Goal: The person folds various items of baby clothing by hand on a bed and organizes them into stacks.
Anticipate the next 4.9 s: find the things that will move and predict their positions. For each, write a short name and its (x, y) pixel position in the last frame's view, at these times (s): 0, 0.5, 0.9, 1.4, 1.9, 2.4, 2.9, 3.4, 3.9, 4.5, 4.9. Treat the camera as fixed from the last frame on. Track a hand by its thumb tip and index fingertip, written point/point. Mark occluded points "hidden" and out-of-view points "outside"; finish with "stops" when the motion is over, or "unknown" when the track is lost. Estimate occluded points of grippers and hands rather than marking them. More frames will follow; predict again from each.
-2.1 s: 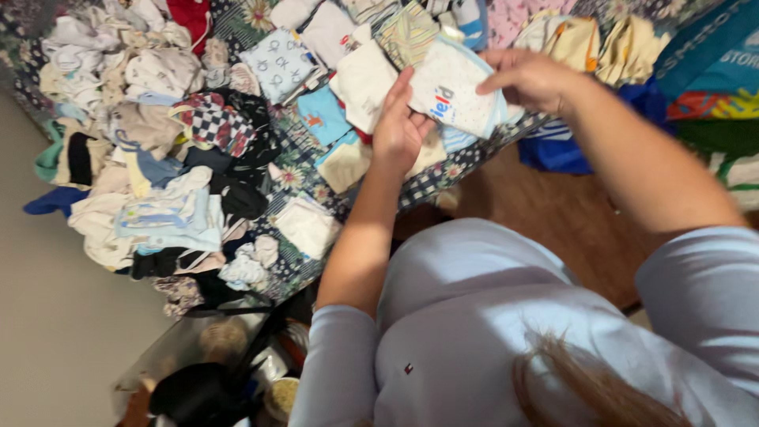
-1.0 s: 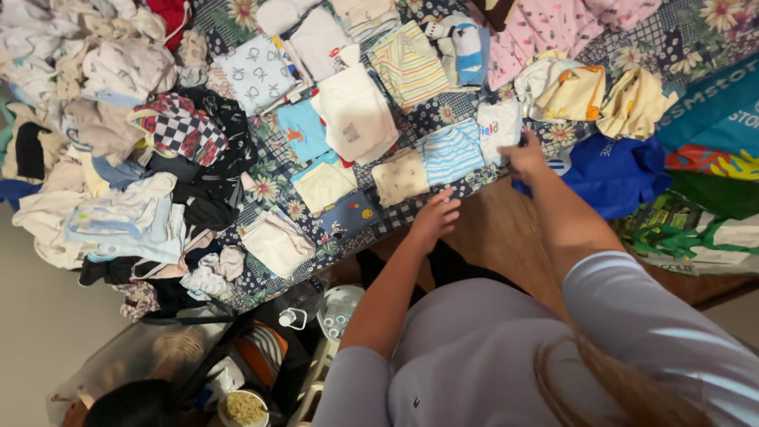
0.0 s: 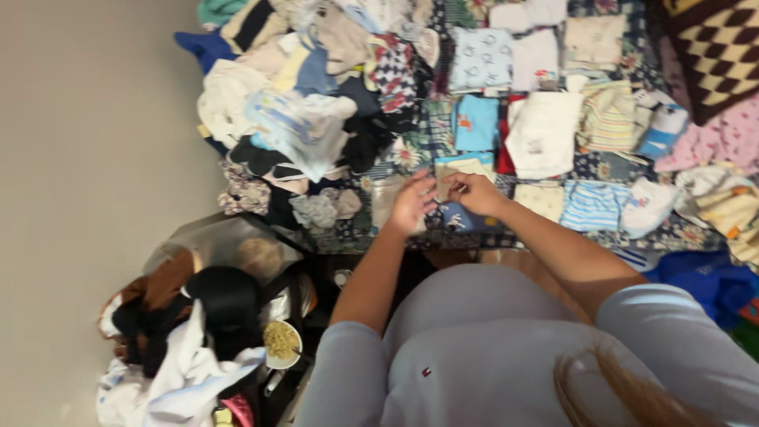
baby tank top with blue and green print: (294, 121) (270, 129) (271, 122) (302, 115) (352, 155) (368, 199) (351, 188) (362, 206) (352, 181) (347, 185) (358, 166)
left hand: (427, 182)/(427, 172) (319, 132)/(309, 118) (295, 115)/(294, 111) (311, 99)/(302, 90) (334, 175)/(345, 161) (346, 177)/(336, 158) (347, 179)/(335, 160) (351, 192)/(327, 180) (315, 222)/(303, 210) (335, 207)/(308, 197) (336, 184)/(329, 181)
right hand: (452, 196)/(445, 183) (400, 177)/(395, 165) (396, 167)/(390, 156) (337, 132)/(324, 86) (340, 119)/(333, 127) (364, 171)/(350, 155) (359, 196)/(350, 176) (355, 183)/(352, 187) (368, 115)/(352, 127) (373, 161)/(365, 132) (371, 119)/(357, 112)

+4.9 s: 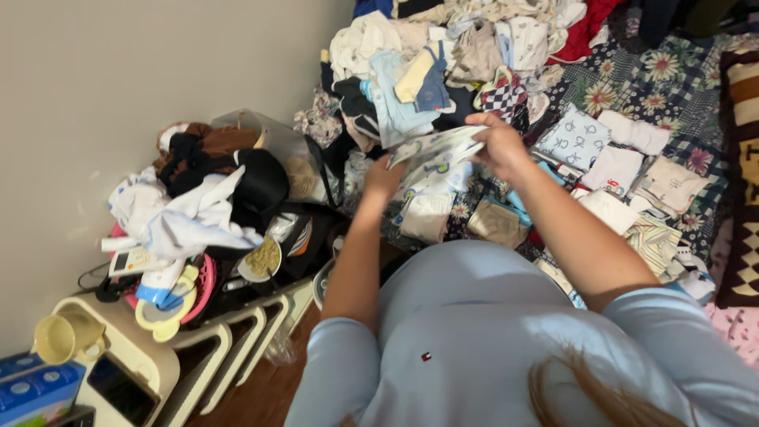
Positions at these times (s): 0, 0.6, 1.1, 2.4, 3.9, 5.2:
baby tank top with blue and green print: (435, 160) (448, 154) (466, 155) (455, 156) (466, 128) (473, 124)
left hand: (404, 163)/(399, 159) (416, 165)/(416, 151) (422, 122)/(438, 135) (437, 161)/(442, 153) (430, 115)/(436, 113) (432, 79)/(437, 71)
right hand: (470, 136)/(464, 124) (482, 120)/(454, 125) (489, 138)/(483, 129) (451, 136)/(458, 130) (537, 107)/(524, 79) (549, 87)/(560, 93)

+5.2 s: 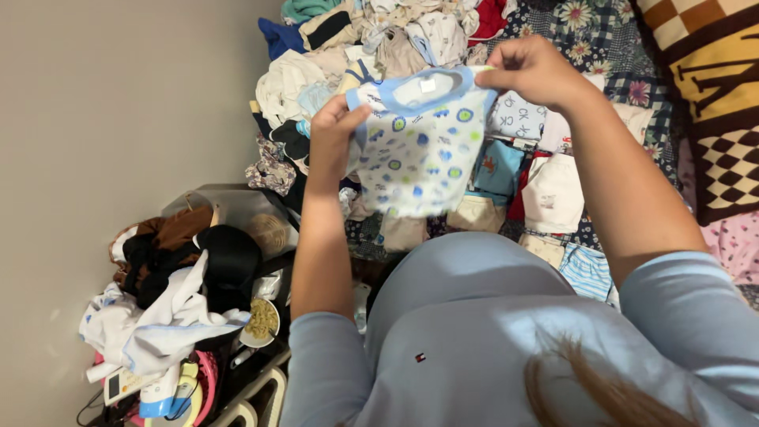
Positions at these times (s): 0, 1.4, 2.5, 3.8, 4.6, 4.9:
baby tank top with blue and green print: (419, 140) (364, 101) (369, 110) (386, 125) (504, 176) (529, 219)
left hand: (363, 112)/(366, 102) (343, 126)/(318, 114) (352, 139)/(346, 139) (356, 137)/(356, 129) (466, 186)/(493, 175) (504, 226)/(510, 228)
right hand: (480, 80)/(492, 83) (396, 104)/(410, 89) (397, 112)/(404, 98) (415, 119)/(414, 103) (527, 180)/(521, 175) (545, 203)/(539, 198)

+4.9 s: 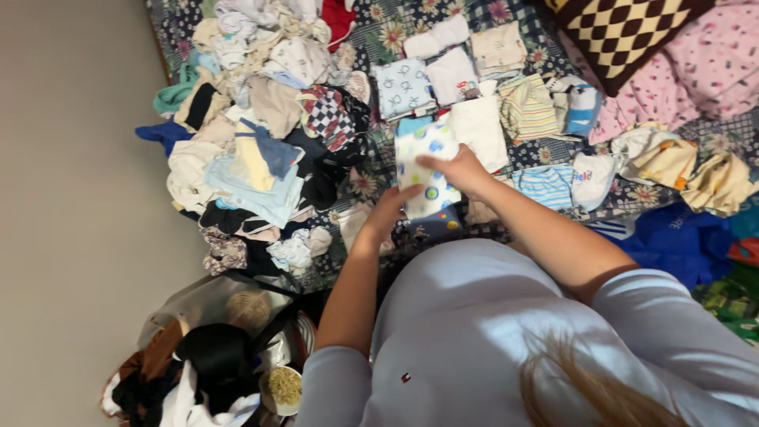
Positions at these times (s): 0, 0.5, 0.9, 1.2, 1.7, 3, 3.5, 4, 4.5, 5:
baby tank top with blue and green print: (427, 170) (452, 168) (478, 183) (487, 196) (497, 198) (479, 145) (467, 106) (466, 53) (447, 87) (445, 89)
left hand: (412, 188)/(422, 185) (439, 171)/(431, 177) (473, 188)/(459, 192) (481, 186)/(473, 189) (488, 190)/(478, 193) (464, 148)/(465, 138) (462, 130)/(456, 120) (448, 135)/(444, 130) (421, 147)/(419, 143) (418, 157)/(417, 154)
right hand: (423, 152)/(423, 147) (474, 165)/(480, 134) (493, 199)/(485, 176) (502, 204)/(500, 188) (507, 205)/(490, 197) (495, 111)/(479, 126) (486, 102)/(478, 103) (468, 55)/(465, 43) (455, 88)/(453, 78) (448, 79)/(448, 78)

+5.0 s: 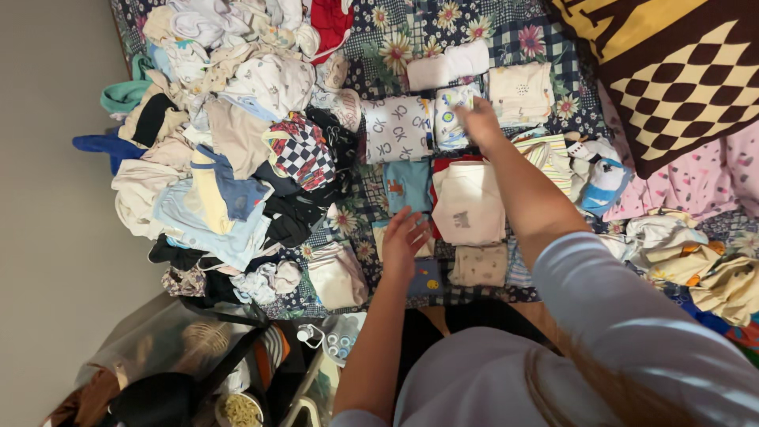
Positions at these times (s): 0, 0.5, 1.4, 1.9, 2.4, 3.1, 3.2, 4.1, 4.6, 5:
baby tank top with blue and green print: (457, 117) (461, 114) (474, 93) stops
baby tank top with gray print and pale blue trim: (273, 84) (273, 84) (273, 84) (273, 84) (266, 75) (254, 206) (274, 207) (443, 146) (446, 146) (427, 118)
left hand: (408, 218)/(408, 208) (394, 232)/(395, 220) (372, 242)/(374, 230) (292, 242)/(297, 232) (248, 253)/(252, 241) (160, 268)/(155, 181) (166, 259)/(188, 194) (362, 198)/(370, 183) (364, 217)/(355, 183) (297, 238)/(290, 227)
right hand: (461, 109)/(463, 103) (459, 121)/(471, 98) (454, 130)/(459, 99) (294, 175)/(283, 162) (251, 116)/(243, 103) (182, 215)/(151, 193) (192, 219)/(157, 192) (533, 121)/(519, 116) (561, 153)/(547, 99) (619, 115)/(599, 95)

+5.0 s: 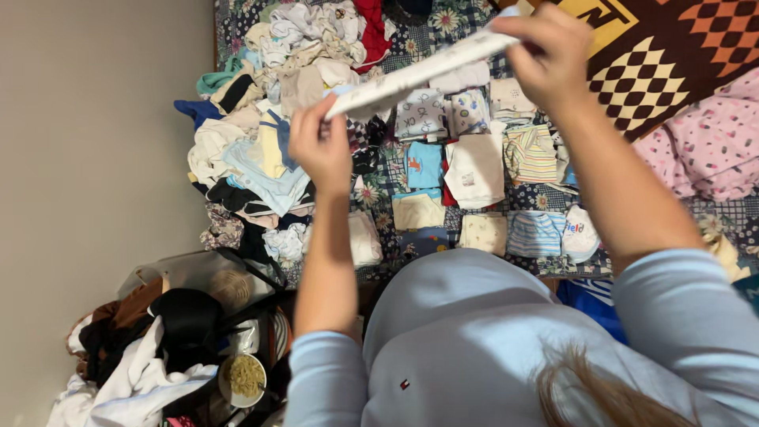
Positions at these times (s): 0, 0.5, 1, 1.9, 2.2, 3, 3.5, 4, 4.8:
baby tank top with gray print and pale blue trim: (421, 75) (422, 145) (432, 141) (444, 152) (438, 159) (400, 115) (361, 97) (344, 101) (332, 97)
left hand: (334, 115)/(332, 102) (409, 133)/(410, 107) (413, 153)/(418, 130) (416, 142)/(418, 130) (399, 168)/(407, 119) (337, 153)/(343, 131) (262, 133)/(274, 121) (270, 137)/(257, 100) (209, 112)/(213, 116)
right hand: (516, 42)/(502, 27) (434, 136)/(427, 127) (427, 90)/(432, 84) (451, 141)/(440, 112) (461, 121)/(454, 116) (443, 76)/(434, 70) (418, 48)/(412, 46) (375, 57)/(366, 40) (388, 23)/(389, 23)

